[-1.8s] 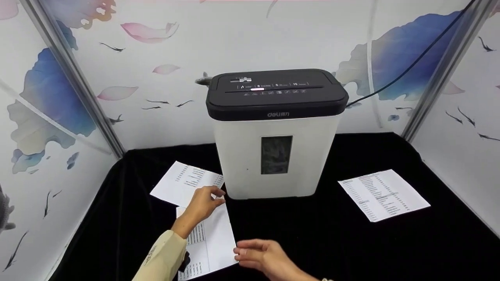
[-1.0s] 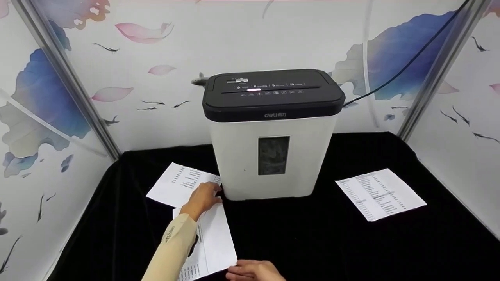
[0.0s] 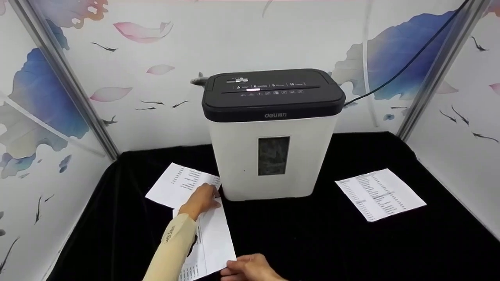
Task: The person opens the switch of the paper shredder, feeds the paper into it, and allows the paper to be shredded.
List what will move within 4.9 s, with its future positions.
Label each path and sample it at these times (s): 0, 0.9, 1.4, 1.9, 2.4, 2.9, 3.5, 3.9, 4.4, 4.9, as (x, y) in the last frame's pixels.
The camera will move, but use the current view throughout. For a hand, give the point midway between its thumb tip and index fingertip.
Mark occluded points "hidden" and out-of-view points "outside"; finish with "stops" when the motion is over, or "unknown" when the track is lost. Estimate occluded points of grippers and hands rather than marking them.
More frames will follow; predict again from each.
half-printed white paper sheet: (206, 239) (217, 236) (233, 235) (247, 230) (258, 223) (265, 214) (273, 200) (275, 184) (276, 156) (278, 123)
left hand: (222, 201) (223, 195) (228, 192) (229, 189) (232, 189) (232, 187) (233, 176) (235, 162) (231, 138) (227, 104)
right hand: (231, 264) (251, 253) (270, 244) (289, 229) (300, 214) (309, 202) (319, 185) (326, 167) (330, 137) (332, 100)

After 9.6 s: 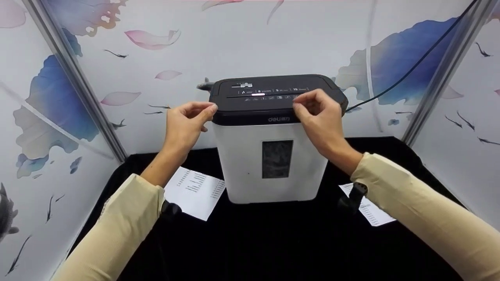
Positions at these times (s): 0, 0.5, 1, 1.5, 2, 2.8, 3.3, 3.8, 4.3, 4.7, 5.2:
half-printed white paper sheet: (192, 193) (192, 193) (192, 193) (192, 193) (189, 191) (190, 193) (191, 195) (187, 196) (184, 201) (184, 200) (194, 200)
left hand: (220, 108) (209, 131) (199, 161) (173, 180) (168, 190) (165, 195) (166, 199) (161, 201) (155, 207) (153, 212) (163, 216)
right hand: (298, 105) (269, 137) (247, 172) (226, 196) (221, 209) (222, 210) (215, 212) (215, 218) (217, 221) (222, 223) (235, 220)

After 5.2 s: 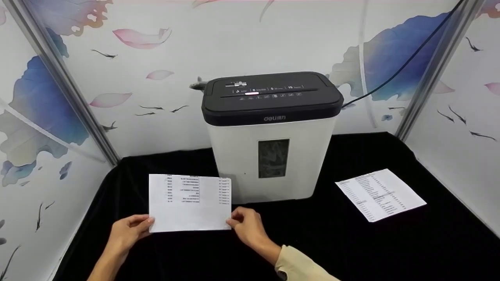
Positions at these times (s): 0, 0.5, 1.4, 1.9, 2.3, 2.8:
half-printed white paper sheet: (190, 203) (205, 204) (239, 195) (249, 183) (261, 169) (272, 144)
left hand: (158, 219) (173, 219) (204, 215) (213, 205) (221, 191) (226, 169)
right hand: (233, 221) (250, 216) (285, 206) (297, 196) (309, 183) (321, 160)

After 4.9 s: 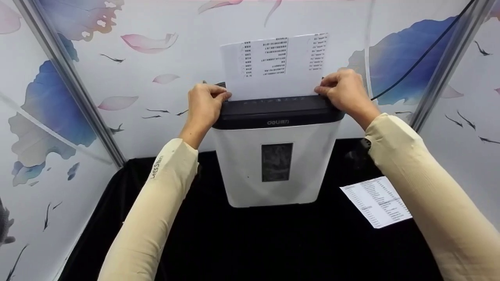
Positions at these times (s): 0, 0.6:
right hand: (320, 89) (315, 73)

